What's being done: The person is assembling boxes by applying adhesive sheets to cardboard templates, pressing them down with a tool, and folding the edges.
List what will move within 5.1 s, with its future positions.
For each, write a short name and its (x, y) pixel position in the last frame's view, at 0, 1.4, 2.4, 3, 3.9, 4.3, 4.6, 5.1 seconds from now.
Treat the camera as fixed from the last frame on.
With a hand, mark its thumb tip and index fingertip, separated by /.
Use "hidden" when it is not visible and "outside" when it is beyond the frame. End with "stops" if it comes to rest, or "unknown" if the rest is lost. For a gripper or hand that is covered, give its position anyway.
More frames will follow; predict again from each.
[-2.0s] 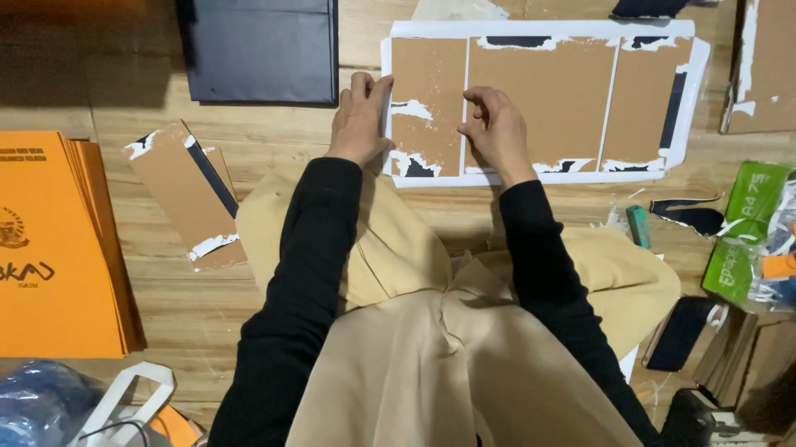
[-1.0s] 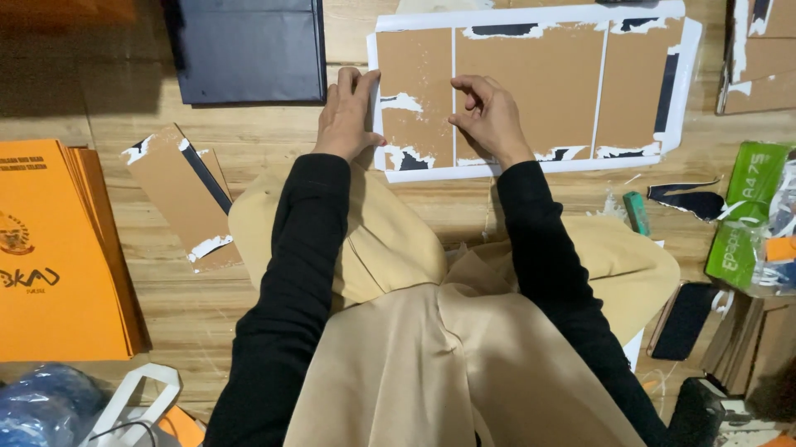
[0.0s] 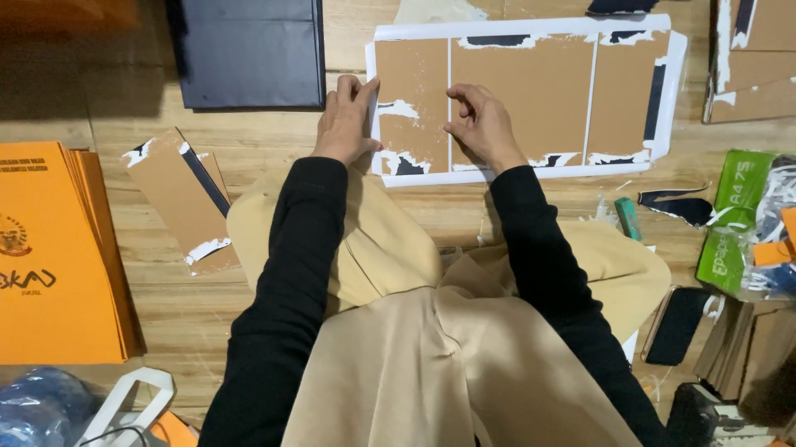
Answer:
torn black paper scrap: (622, 6) (622, 6) (622, 6) (622, 6) (622, 6) (622, 6) (622, 6) outside
left hand: (380, 151)/(374, 83) (381, 152)/(374, 84) (381, 150)/(375, 84) (396, 154)/(382, 78) (430, 235)/(410, 231) (433, 232)/(415, 227) (429, 199)/(412, 196) (456, 197)/(466, 164)
right hand: (444, 128)/(448, 96) (444, 131)/(447, 95) (444, 131)/(448, 95) (464, 123)/(455, 95) (508, 223)/(513, 212) (506, 237)/(512, 224) (531, 176)/(534, 170) (621, 20)/(617, 20)

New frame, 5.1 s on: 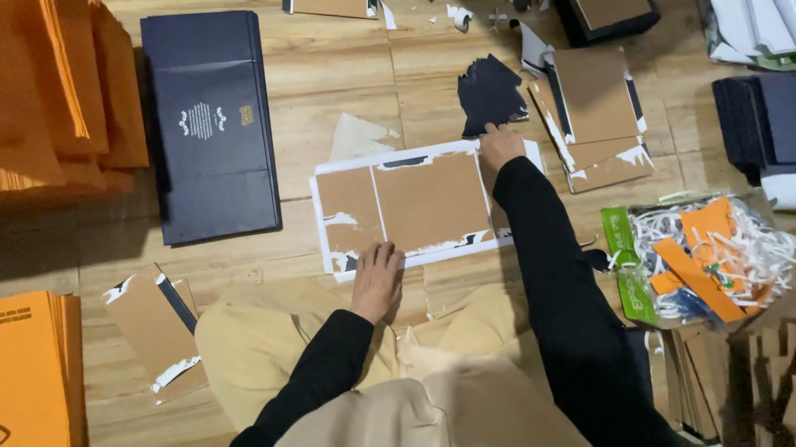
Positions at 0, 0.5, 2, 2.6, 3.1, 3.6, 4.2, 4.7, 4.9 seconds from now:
left hand: (398, 284)/(400, 257) (406, 264)/(418, 243) (408, 263)/(404, 248) (405, 263)/(395, 248) (368, 267)/(363, 248) (336, 265)/(349, 228) (431, 261)/(417, 208) (433, 259)/(420, 208) (464, 257)/(432, 198)
right hand: (490, 143)/(489, 144) (444, 190)/(440, 161) (423, 259)/(427, 240) (424, 256)/(429, 237) (426, 259)/(431, 237) (427, 257)/(432, 237) (428, 249)/(432, 237) (462, 260)/(469, 226) (460, 256)/(469, 225)

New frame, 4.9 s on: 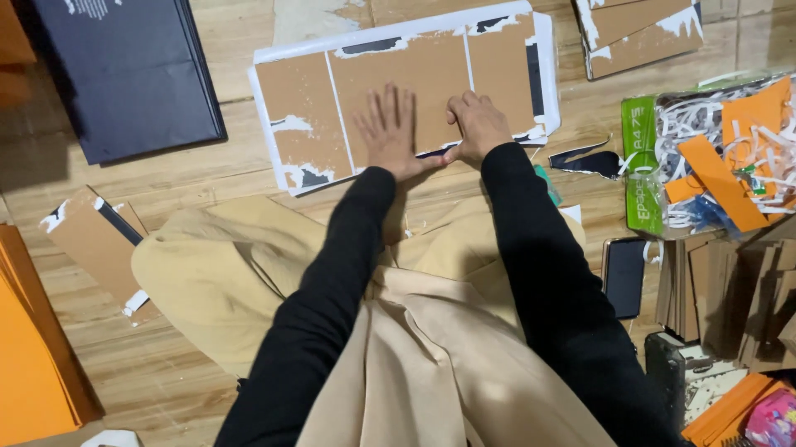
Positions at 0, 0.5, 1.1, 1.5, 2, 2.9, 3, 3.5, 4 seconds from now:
small green pressing tool: (547, 184) (547, 184) (547, 184) (543, 179) (528, 123) hidden hidden hidden hidden
left hand: (449, 163)/(409, 89) (446, 155)/(418, 87) (444, 148)/(420, 85) stops
right hand: (444, 162)/(455, 123) (503, 148)/(522, 111) (524, 128)/(545, 116) (541, 191)/(554, 177) (520, 136)/(536, 128) (459, 166)/(455, 144) (474, 160)/(467, 140) (468, 164)/(459, 143) (460, 168)/(461, 145)

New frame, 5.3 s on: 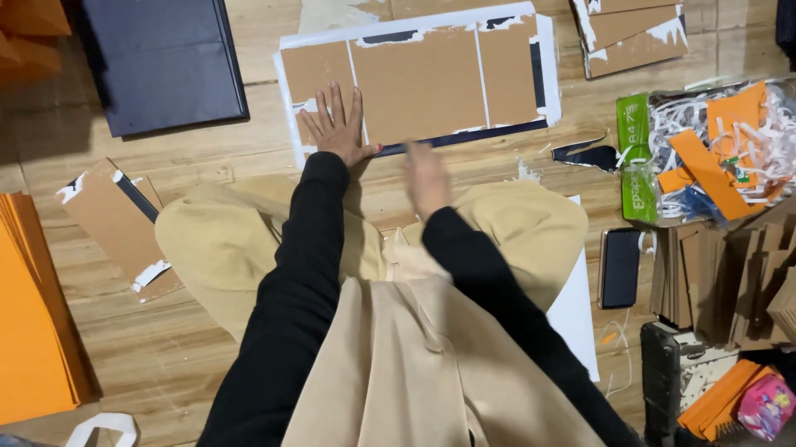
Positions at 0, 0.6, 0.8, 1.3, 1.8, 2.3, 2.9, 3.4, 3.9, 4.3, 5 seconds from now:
small green pressing tool: hidden hidden (480, 133) (418, 134) (403, 151) (382, 157) (361, 150) (332, 141) (313, 148) (299, 168) (350, 151)
left hand: (384, 148)/(359, 91) (382, 145)/(357, 90) (381, 147)/(355, 91) (382, 148)/(356, 92) (380, 150)/(357, 94) (379, 148)/(358, 93) (327, 169)/(314, 96) (317, 158)/(314, 95) (298, 156)/(313, 97) (297, 130)/(314, 97) (327, 136)/(314, 97)
right hand: (407, 163)/(408, 143) (419, 179)/(393, 145) (481, 144)/(478, 127) (428, 138)/(423, 132) (419, 148)/(413, 139) (399, 152)/(396, 142) (376, 160)/(373, 149) (354, 154)/(348, 146) (335, 151)/(329, 145) (335, 160)/(315, 151) (369, 155)/(368, 149)

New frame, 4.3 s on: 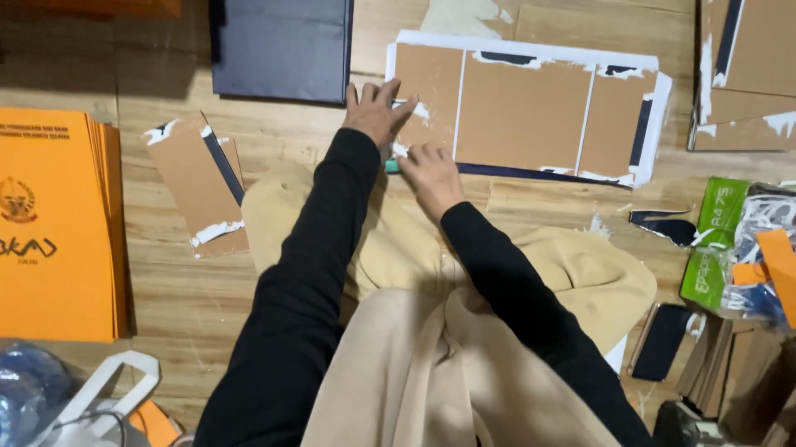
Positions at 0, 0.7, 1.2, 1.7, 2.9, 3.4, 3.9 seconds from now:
small green pressing tool: (394, 166) (448, 162) (492, 169) (584, 160) (630, 167) (652, 189) (662, 203)
left hand: (389, 122)/(415, 94) (416, 135)/(413, 93) (433, 157)/(417, 96) (538, 168)/(549, 120) (538, 156)/(545, 118) (537, 155)/(547, 120) (522, 174)/(547, 142)
right hand: (421, 162)/(406, 150) (457, 166)/(458, 161) (498, 178)/(500, 171) (569, 172)/(584, 165) (613, 177)/(625, 158) (661, 175)/(689, 174) (557, 177)/(563, 152)

